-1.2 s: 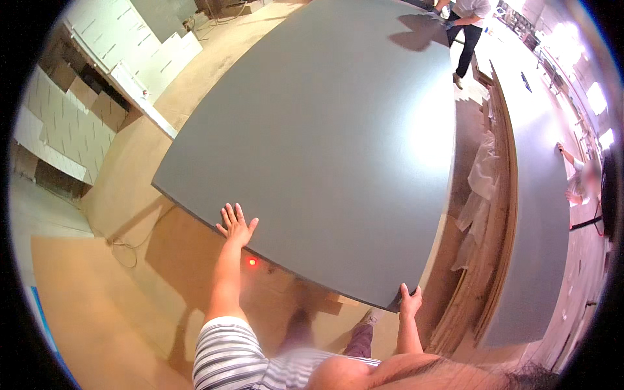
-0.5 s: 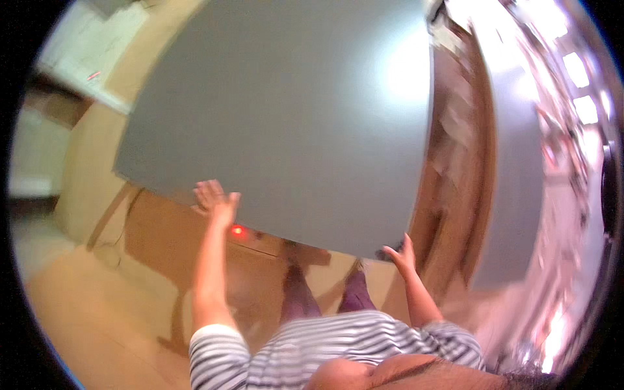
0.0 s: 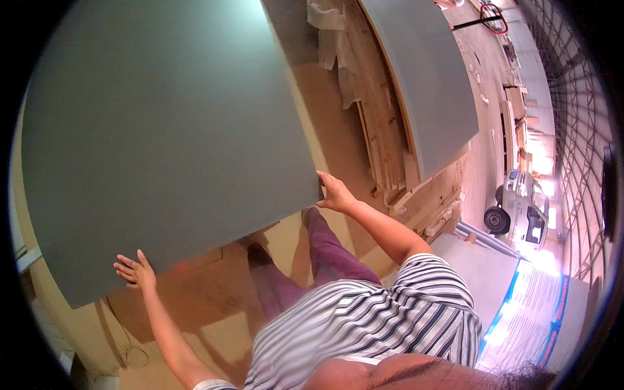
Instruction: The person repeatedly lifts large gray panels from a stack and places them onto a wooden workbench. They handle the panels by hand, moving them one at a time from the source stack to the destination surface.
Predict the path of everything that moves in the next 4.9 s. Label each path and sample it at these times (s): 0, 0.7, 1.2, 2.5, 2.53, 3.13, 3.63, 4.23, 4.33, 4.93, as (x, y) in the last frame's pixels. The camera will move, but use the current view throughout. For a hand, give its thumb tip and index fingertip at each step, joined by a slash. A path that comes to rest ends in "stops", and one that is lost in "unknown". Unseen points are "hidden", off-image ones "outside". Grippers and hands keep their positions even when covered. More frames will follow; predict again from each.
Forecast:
large gray panel: (429, 73) (429, 73) (429, 73) (400, 61) (390, 58) (334, 34) (273, 48) (215, 63) (217, 57) (152, 93)
right hand: (318, 202)/(316, 172) (358, 177)/(359, 175) (411, 172)/(402, 177) (349, 206)/(332, 209) (344, 211)/(326, 215) (393, 179)/(382, 181) (383, 187)/(371, 189) (268, 235)/(264, 239) (265, 244)/(260, 246) (361, 145)/(363, 144)

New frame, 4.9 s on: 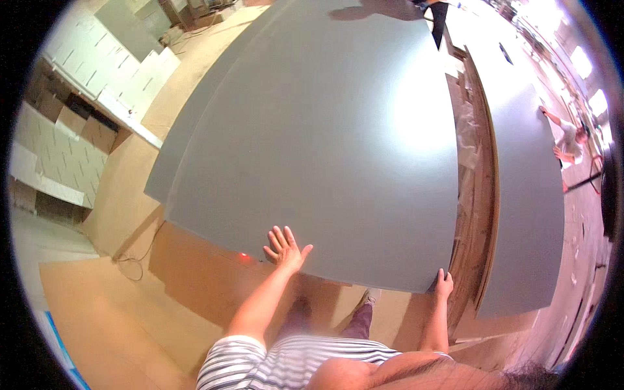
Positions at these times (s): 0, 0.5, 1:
large gray panel: (317, 136) (310, 135) (303, 134)
right hand: (441, 270)/(444, 271) (413, 266)/(417, 265) (396, 265)/(399, 263)

